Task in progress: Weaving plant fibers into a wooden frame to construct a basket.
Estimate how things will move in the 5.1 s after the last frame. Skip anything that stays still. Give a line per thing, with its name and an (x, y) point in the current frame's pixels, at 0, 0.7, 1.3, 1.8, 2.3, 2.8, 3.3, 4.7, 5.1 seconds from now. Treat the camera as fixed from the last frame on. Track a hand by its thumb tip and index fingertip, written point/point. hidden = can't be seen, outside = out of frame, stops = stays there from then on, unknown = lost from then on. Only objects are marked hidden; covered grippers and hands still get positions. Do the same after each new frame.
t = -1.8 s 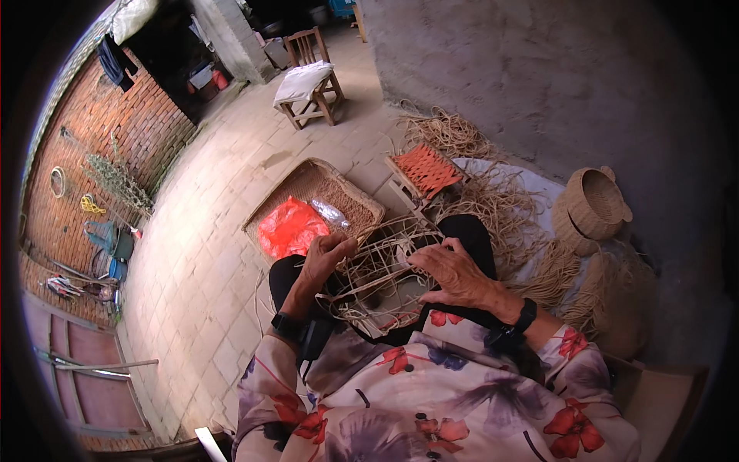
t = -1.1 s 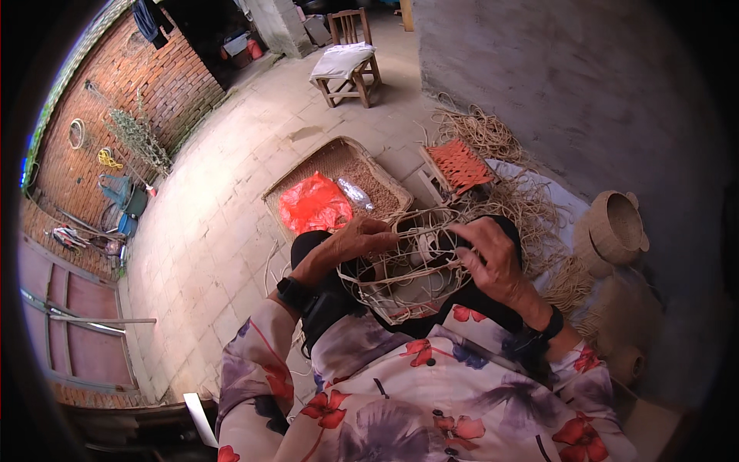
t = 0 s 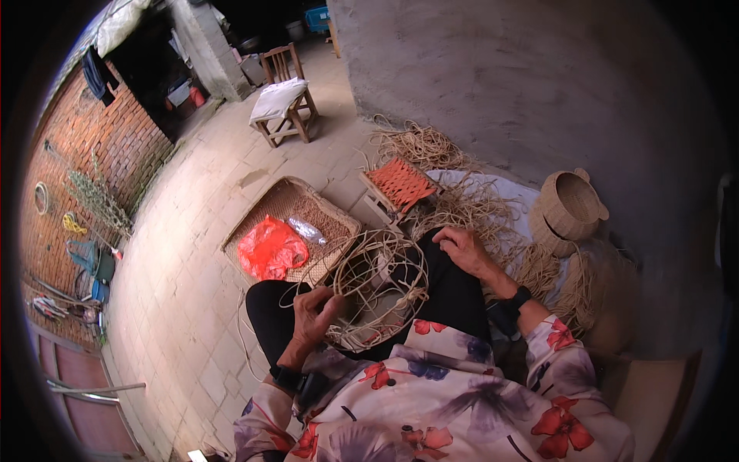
open lattice basket frame: (379, 281) (363, 290) (363, 291) (354, 289) (364, 288) (360, 287) (361, 288) (359, 276) (352, 272)
long twisted fiber strand: (398, 245) (387, 258) (356, 266) (364, 285) (375, 301) (369, 282) (363, 275) (378, 298) (365, 277)
left hand: (337, 300)/(332, 303) (299, 291)/(303, 302) (350, 289)/(352, 300) (357, 300)/(359, 292) (357, 300)/(360, 292) (360, 301)/(358, 291) (361, 290)/(357, 292) (332, 247)/(334, 262) (330, 250)/(332, 264)
right hand: (445, 244)/(438, 239) (424, 232)/(409, 238) (383, 256)/(367, 248) (375, 291)/(378, 282) (385, 313)/(395, 310) (380, 278)/(382, 276) (376, 269)/(368, 263) (399, 308)/(391, 299) (382, 314)/(382, 308)

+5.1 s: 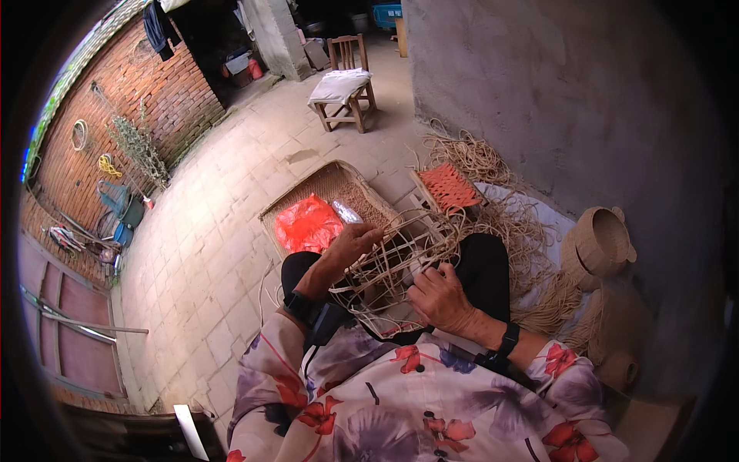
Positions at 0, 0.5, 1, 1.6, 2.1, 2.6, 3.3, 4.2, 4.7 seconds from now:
open lattice basket frame: (398, 256) (395, 240) (393, 228) (331, 180) (276, 212) (309, 195) (400, 274) (412, 272) (410, 280)
long twisted fiber strand: (410, 263) (391, 210) (403, 204) (415, 224) (456, 262) (464, 277) (434, 285) (411, 289) (406, 303)
left hand: (383, 232)/(381, 245) (354, 217)/(358, 228) (351, 193)/(349, 208) (271, 169)/(280, 178) (221, 205)/(231, 212) (264, 188)/(267, 194) (404, 263)/(395, 263) (392, 241)/(385, 249) (394, 246)/(387, 255)
right hand: (418, 302)/(420, 296) (414, 255)/(408, 241) (427, 248)/(424, 241) (450, 265)/(450, 249) (571, 272)/(571, 278) (494, 256)/(497, 253) (441, 308)/(448, 307) (426, 301)/(418, 289) (417, 327)/(400, 315)

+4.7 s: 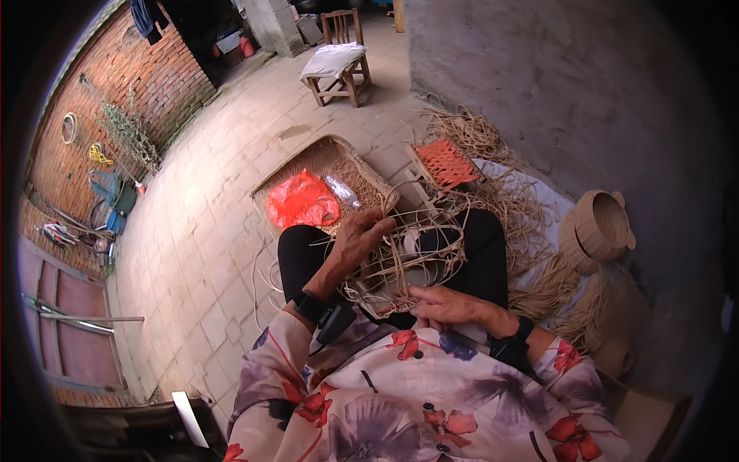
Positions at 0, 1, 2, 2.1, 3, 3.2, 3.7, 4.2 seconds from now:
open lattice basket frame: (406, 259) (404, 255) (403, 258) (404, 259) (402, 261) (396, 261) (386, 259) (374, 231)
long twisted fiber strand: (402, 283) (402, 278) (412, 267) (413, 257) (429, 231) (493, 202) (511, 197) (539, 196)
left hand: (389, 222)/(382, 232) (392, 228)/(386, 240) (398, 239)/(398, 237) (400, 238)/(400, 235) (401, 246)/(399, 240) (392, 238)/(389, 233) (373, 229)/(370, 227) (361, 195)/(359, 196)
right hand: (414, 309)/(396, 296) (412, 310)/(397, 302) (430, 277)/(428, 269) (422, 265)/(424, 256) (449, 214)/(443, 224) (616, 172)/(601, 177) (639, 160)/(637, 189) (685, 214)/(681, 216)

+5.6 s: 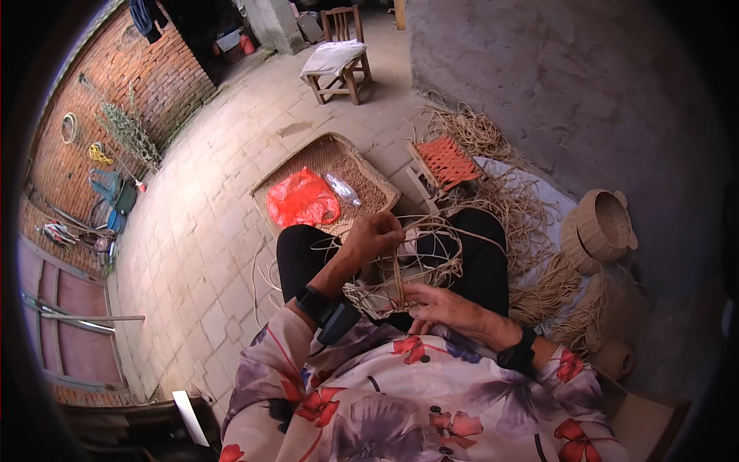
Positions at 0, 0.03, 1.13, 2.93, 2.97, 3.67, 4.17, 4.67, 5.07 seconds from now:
open lattice basket frame: (402, 263) (402, 264) (395, 267) (394, 264) (394, 265) (392, 242) (396, 241) (396, 235) (363, 176)
long twisted fiber strand: (462, 231) (462, 232) (457, 225) (470, 250) (470, 250) (430, 297) (471, 231) (451, 217) (454, 203)
left hand: (400, 233)/(398, 237) (400, 234)/(398, 237) (396, 250)/(394, 244) (387, 243)/(385, 243) (387, 241)/(385, 241) (381, 202)/(379, 212) (388, 202)/(384, 213) (380, 194)/(382, 204) (312, 148)/(319, 157)
right hand: (413, 313)/(396, 294) (413, 314)/(396, 294) (405, 250)/(408, 239) (532, 247)/(531, 247) (520, 252)/(518, 251) (447, 326)/(450, 323) (405, 280)/(408, 274) (418, 272)/(414, 265) (520, 241)/(523, 239)

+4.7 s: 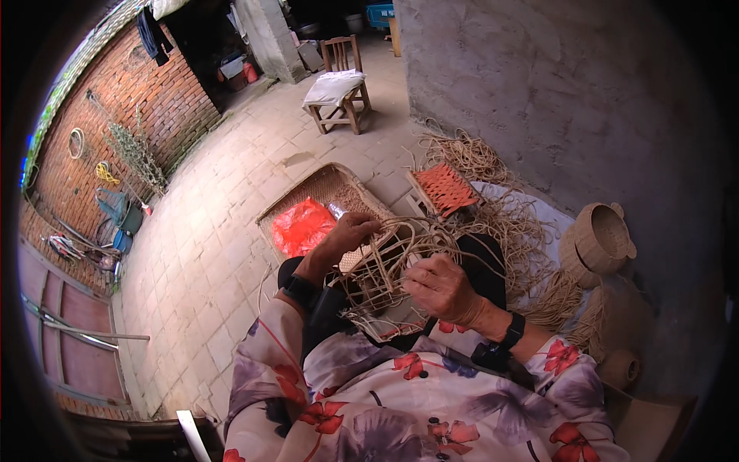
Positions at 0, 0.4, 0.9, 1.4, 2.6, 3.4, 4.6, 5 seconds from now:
open lattice basket frame: (395, 261) (363, 206) (369, 213) (371, 211) (400, 287) (407, 282) stops
long twisted fiber strand: (445, 243) (450, 229) (450, 237) (455, 257) (423, 273) (465, 263) (465, 269) (465, 269)
left hand: (379, 223)/(381, 232) (315, 181)/(322, 190) (325, 184)/(330, 191) (330, 188)/(334, 195) (397, 258)/(398, 256) (402, 257)/(394, 259) (398, 263)/(393, 265) (401, 262)/(396, 265)
right hand: (416, 295)/(411, 288) (514, 261)/(517, 259) (587, 285)/(583, 288) (546, 263)/(545, 265) (400, 244)/(414, 244) (427, 323)/(424, 316) (417, 321)/(405, 318) (420, 317)/(412, 316)

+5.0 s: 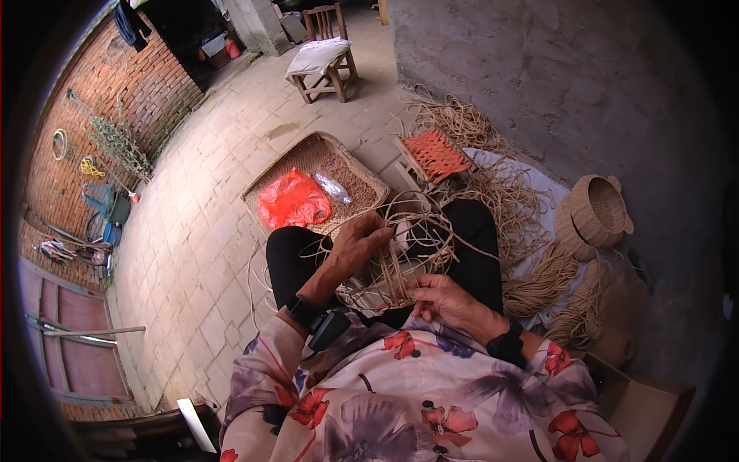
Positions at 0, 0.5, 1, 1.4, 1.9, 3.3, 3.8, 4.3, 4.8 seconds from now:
open lattice basket frame: (396, 254) (397, 254) (394, 257) (393, 259) (393, 259) (387, 263) (389, 263) (384, 270) (384, 272)
long twisted fiber strand: (460, 239) (460, 232) (452, 222) (449, 223) (448, 219) (408, 227) (406, 238) (401, 244) (402, 252)
left hand: (390, 232)/(384, 236) (388, 234)/(386, 232) (395, 239)/(391, 239) (395, 238)/(393, 243) (397, 239)/(398, 235) (403, 246)/(402, 233) (400, 247)/(400, 232) (395, 251)/(395, 243) (388, 247)/(386, 245)
right hand: (412, 292)/(404, 291) (414, 292)/(405, 290) (425, 254)/(414, 240) (413, 256)/(409, 244) (412, 261)/(413, 248) (404, 254)/(407, 234) (406, 253)/(408, 239) (406, 262)/(406, 247) (415, 252)/(412, 244)

